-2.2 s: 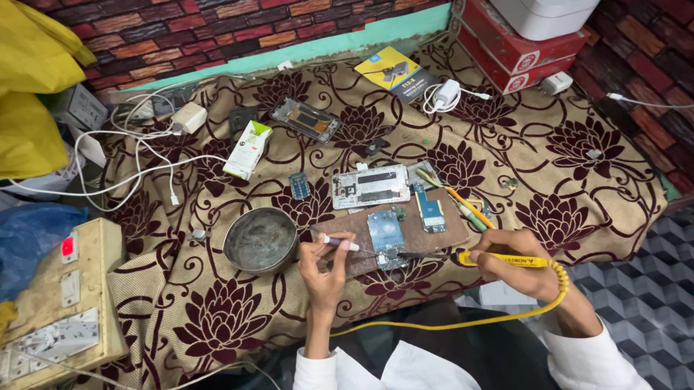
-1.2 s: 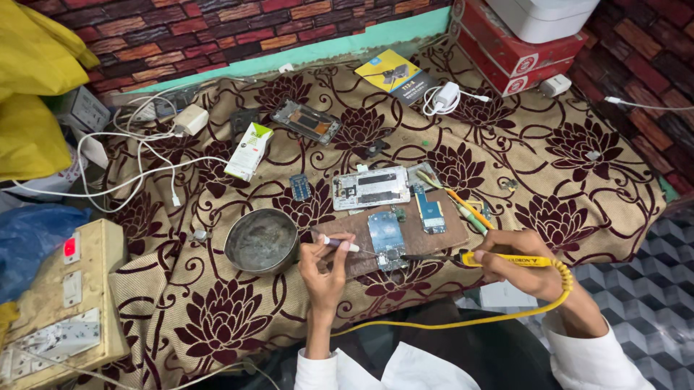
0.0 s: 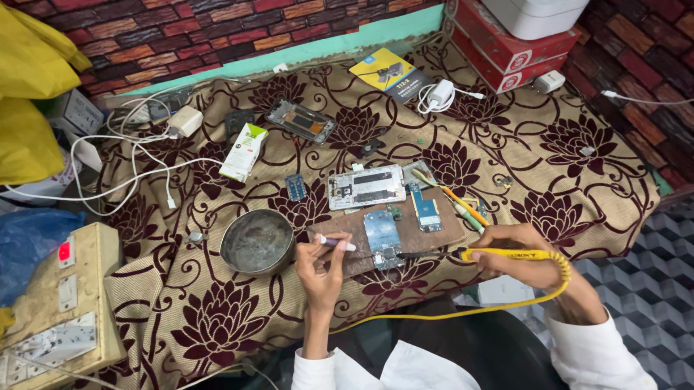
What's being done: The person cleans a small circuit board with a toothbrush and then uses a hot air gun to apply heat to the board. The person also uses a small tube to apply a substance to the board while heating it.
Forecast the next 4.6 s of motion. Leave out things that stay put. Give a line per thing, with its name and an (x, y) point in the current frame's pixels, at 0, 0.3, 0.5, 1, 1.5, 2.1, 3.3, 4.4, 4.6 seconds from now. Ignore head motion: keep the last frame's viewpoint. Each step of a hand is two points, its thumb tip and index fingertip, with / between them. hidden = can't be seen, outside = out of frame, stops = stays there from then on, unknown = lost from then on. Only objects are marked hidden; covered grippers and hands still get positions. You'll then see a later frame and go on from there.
yellow soldering iron: (491, 255) (491, 249) (492, 248) (489, 253) (488, 254) (489, 256) (485, 260) stops
right hand: (479, 259)/(478, 259) (479, 249)/(479, 257) (479, 243)/(479, 256) (476, 249)/(478, 260) (474, 250)/(475, 262) (471, 259)/(474, 262) (466, 259)/(470, 269) (466, 266)/(470, 270) (469, 265)/(470, 270)

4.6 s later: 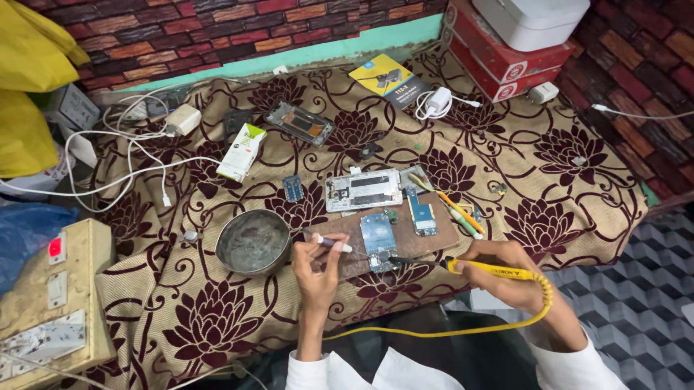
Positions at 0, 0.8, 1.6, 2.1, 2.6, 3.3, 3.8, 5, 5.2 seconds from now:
yellow soldering iron: (480, 270) (478, 264) (479, 262) (481, 265) (480, 257) (479, 259) (478, 252) stops
right hand: (465, 270)/(465, 275) (466, 265)/(464, 270) (463, 259)/(466, 270) (463, 268)/(463, 272) (468, 249)/(468, 265) (464, 255)/(466, 266) (464, 247)/(465, 260) stops

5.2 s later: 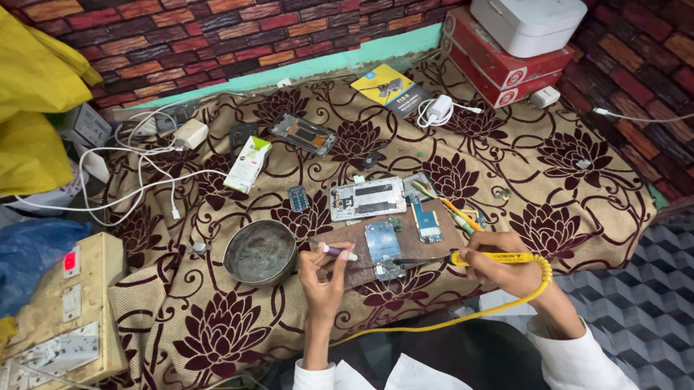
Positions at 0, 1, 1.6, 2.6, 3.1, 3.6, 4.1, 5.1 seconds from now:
right hand: (467, 256)/(470, 268) (463, 262)/(464, 267) (466, 261)/(465, 266) (470, 256)/(475, 266) (467, 260)/(473, 269) (472, 252)/(471, 265) (452, 268)/(456, 268) (473, 255)/(467, 264)

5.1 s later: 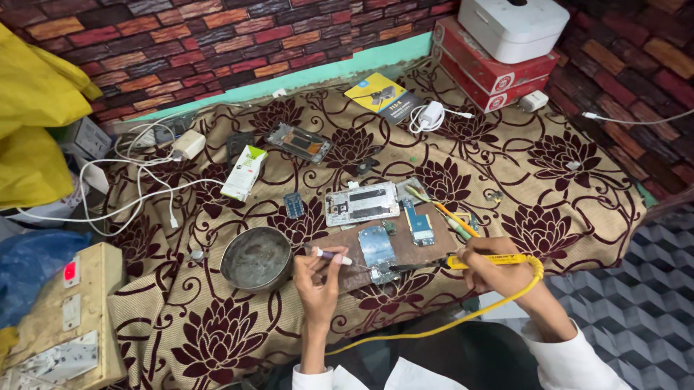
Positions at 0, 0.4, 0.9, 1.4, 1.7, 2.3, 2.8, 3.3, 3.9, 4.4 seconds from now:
right hand: (468, 257)/(463, 267) (462, 261)/(461, 272) (455, 265)/(461, 277) (457, 266)/(460, 276) (460, 261)/(461, 272) (458, 266)/(459, 273) (460, 263)/(469, 272) (463, 259)/(465, 269) (458, 263)/(463, 271) (462, 255)/(463, 266)

